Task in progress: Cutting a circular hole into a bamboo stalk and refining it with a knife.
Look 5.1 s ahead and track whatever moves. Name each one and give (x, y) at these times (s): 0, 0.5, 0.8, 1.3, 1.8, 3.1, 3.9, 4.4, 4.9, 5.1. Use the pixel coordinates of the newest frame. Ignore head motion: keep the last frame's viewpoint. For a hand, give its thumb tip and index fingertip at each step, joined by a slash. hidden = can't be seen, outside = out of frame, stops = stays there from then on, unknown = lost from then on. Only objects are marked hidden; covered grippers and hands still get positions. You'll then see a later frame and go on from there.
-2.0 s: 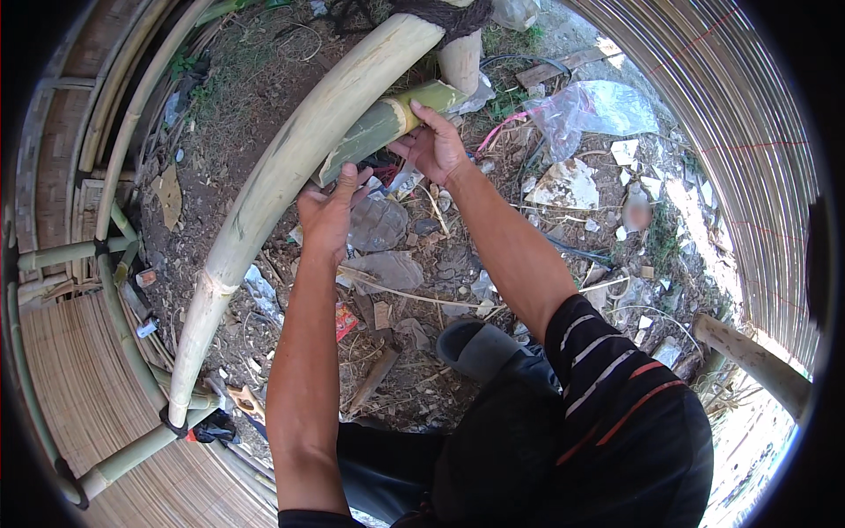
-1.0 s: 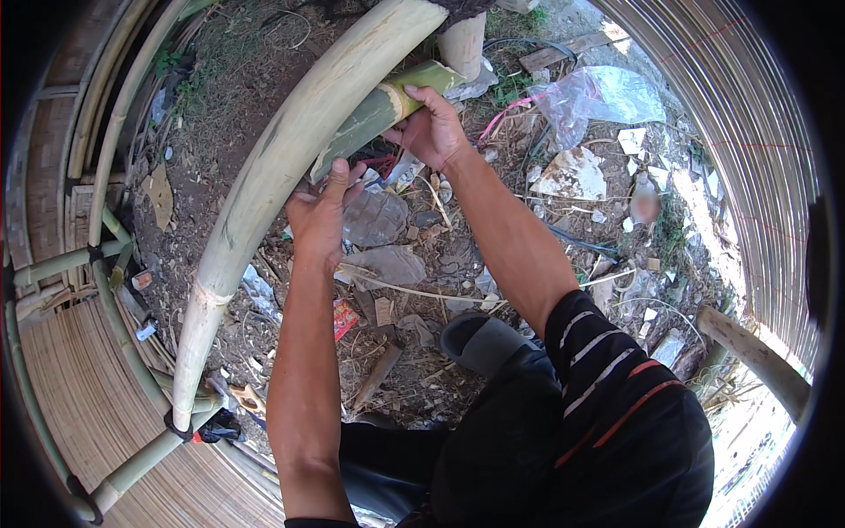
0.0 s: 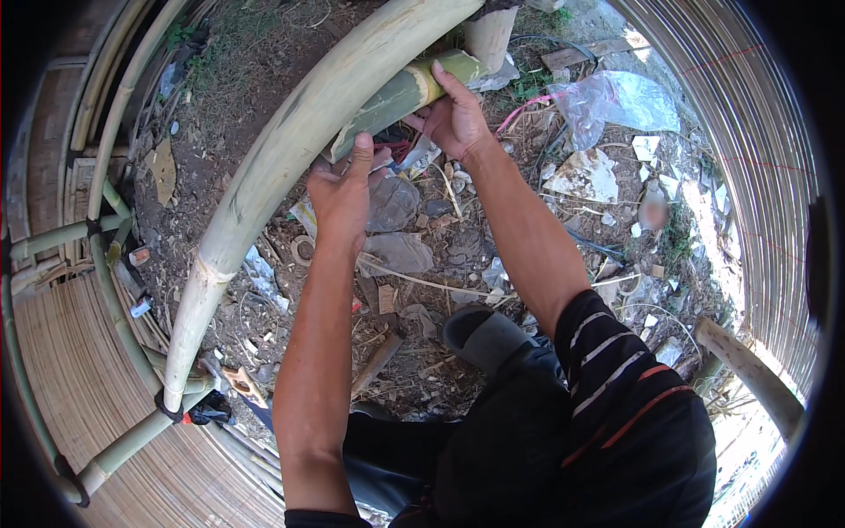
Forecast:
short green bamboo piece with notched ends: (407, 92) (408, 92) (412, 112) (447, 236) (412, 195) (399, 84) stops
left hand: (370, 131)/(349, 131) (366, 132)/(348, 130) (344, 174)/(359, 154) (380, 197)/(396, 195) (377, 211)/(358, 202) (331, 147)/(322, 141) stops
right hand: (437, 63)/(414, 63) (437, 61)/(412, 67) (444, 74)/(413, 82) (423, 193)/(410, 221) (460, 212)/(445, 188) (425, 63)/(408, 78) (429, 65)/(408, 74) (430, 67)/(411, 78) (431, 70)/(407, 85) (430, 70)/(406, 83)

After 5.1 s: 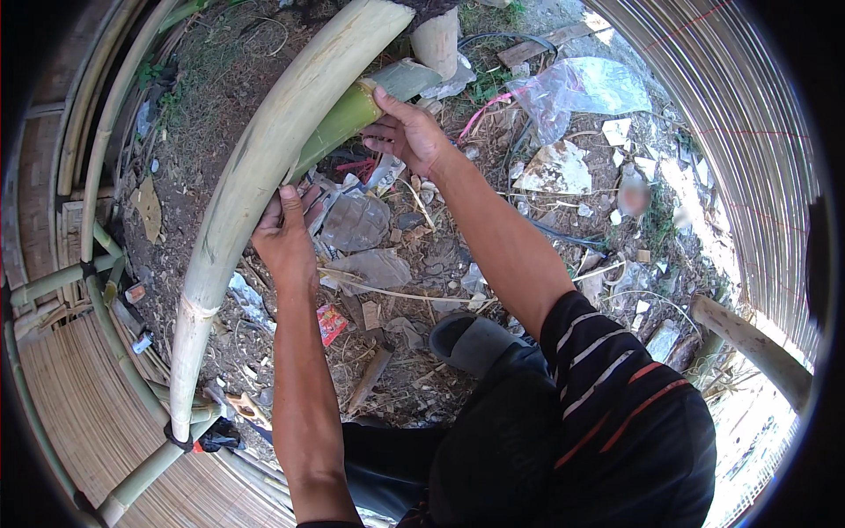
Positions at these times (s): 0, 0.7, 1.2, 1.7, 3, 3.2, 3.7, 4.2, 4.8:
short green bamboo piece with notched ends: (357, 107) (358, 106) (354, 109) (358, 119) (363, 147) (367, 127) (359, 118) (355, 120) (352, 114)
left hand: (289, 182)/(288, 175) (285, 185)/(283, 178) (282, 187)/(282, 178) (296, 202)/(296, 191) (345, 224)/(304, 183) (352, 188)/(301, 171) (318, 173)/(284, 165) (307, 191)/(275, 171) (297, 181)/(264, 164)
right hand: (381, 87)/(362, 102) (377, 91)/(369, 106) (375, 90)/(365, 105) (378, 103)/(369, 111) (383, 110)/(393, 116) (394, 77)/(390, 97) (379, 76)/(382, 95) (396, 88)/(384, 96) (396, 82)/(378, 91)

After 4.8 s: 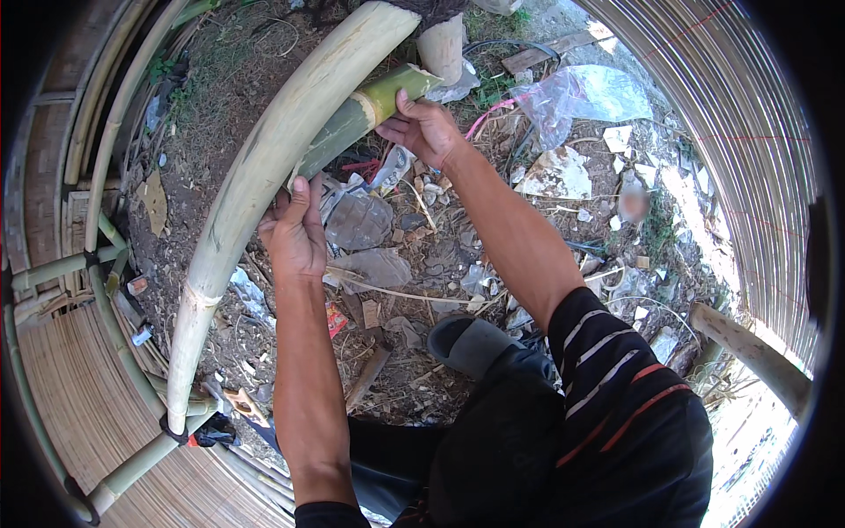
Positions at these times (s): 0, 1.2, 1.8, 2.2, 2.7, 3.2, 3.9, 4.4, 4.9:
short green bamboo piece with notched ends: (359, 114) (364, 106) (360, 114) (350, 119) (362, 114) (367, 114) (343, 311) (341, 473) (369, 476)
left hand: (304, 176)/(272, 159) (291, 178)/(279, 163) (294, 180)/(275, 162) (290, 186)/(273, 169) (303, 180)/(283, 167) (323, 170)/(305, 159) (317, 317)/(313, 308) (319, 472)/(317, 459) (356, 481)/(360, 463)
right hand: (403, 85)/(385, 93) (602, 206)/(624, 192) (598, 217)/(614, 203) (597, 215)/(613, 202) (601, 215)/(616, 203) (603, 216)/(618, 203) (610, 201)/(630, 190) (544, 178)/(556, 153) (345, 387)/(318, 382)

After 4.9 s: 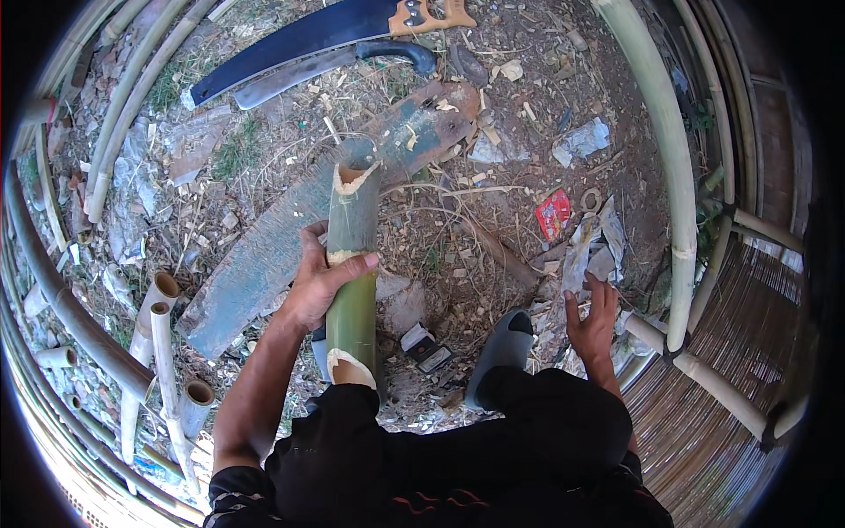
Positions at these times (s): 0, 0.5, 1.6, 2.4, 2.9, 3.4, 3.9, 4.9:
short green bamboo piece with notched ends: (353, 261) (335, 260) (305, 283) (316, 284) (308, 291) (308, 292) stops
machete with dark handle: (327, 62) (327, 62) (293, 275) (351, 220) (321, 265) (344, 218) (356, 216) (329, 255)
left hand: (369, 255)/(341, 222) (347, 306)/(327, 250) (330, 333)/(308, 287) (336, 331)/(313, 290) (333, 335)/(312, 292) (333, 337)/(314, 297) (331, 341)/(316, 303) (332, 349)/(321, 311)
right hand: (577, 293)/(594, 273) (413, 74)/(409, 53) (398, 244)/(421, 237) (416, 244)/(432, 243) (418, 255)/(425, 247) (413, 252)/(421, 246) (412, 251)/(423, 246) (416, 259)/(426, 254)

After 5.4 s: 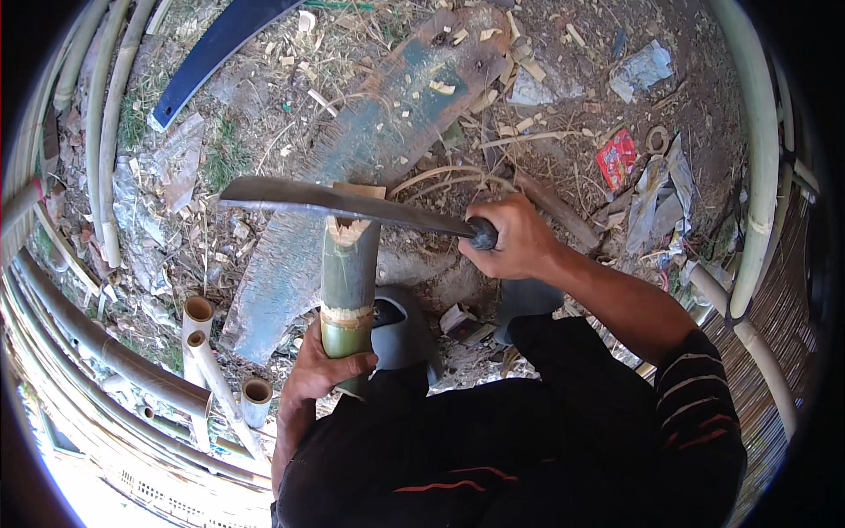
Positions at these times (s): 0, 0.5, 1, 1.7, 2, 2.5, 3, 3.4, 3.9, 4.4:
machete with dark handle: (379, 211) (402, 188) (349, 243) (355, 377) (363, 389) (335, 306) (392, 187) (329, 344) (362, 221) (354, 249)
right hand: (467, 239)/(474, 231) (479, 234)/(488, 226) (450, 242)/(458, 233) (445, 283)/(450, 267) (452, 287)/(457, 275) (454, 298)/(457, 286) (476, 231)/(489, 221) (435, 261)/(451, 251) (450, 231)/(454, 223) (455, 235)/(461, 226)

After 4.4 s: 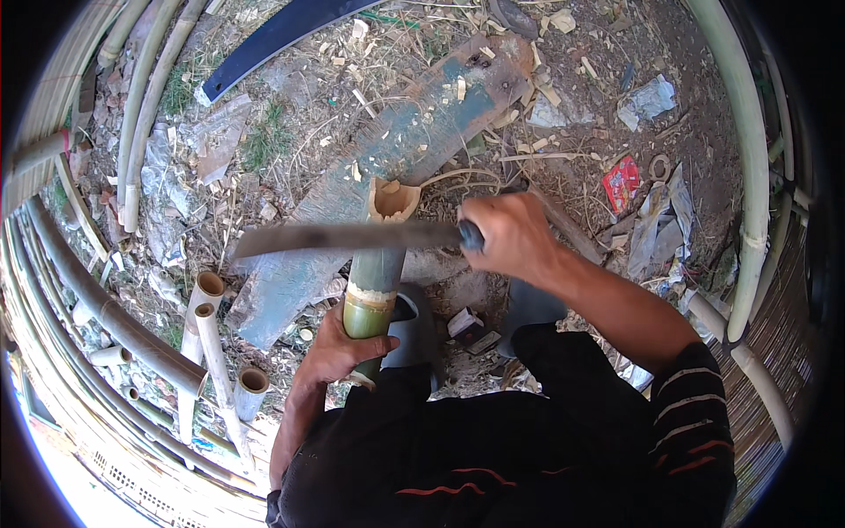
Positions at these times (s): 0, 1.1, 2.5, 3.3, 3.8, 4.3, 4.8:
short green bamboo piece with notched ends: (371, 289) (370, 289) (369, 262) (377, 258) (385, 255) (383, 263) (388, 256)
machete with dark handle: (376, 236) (370, 279) (380, 211) (373, 206) (372, 179) (380, 201) (370, 167)
left hand: (394, 348)/(384, 316) (391, 339)/(383, 311) (416, 311)/(395, 285) (422, 301)/(394, 267) (430, 299)/(392, 260) stops
right hand: (470, 232)/(476, 223) (461, 235)/(463, 222) (433, 268)/(445, 283) (420, 246)/(442, 272) (437, 250)/(447, 264) (421, 233)/(448, 257) (433, 239)/(446, 260)

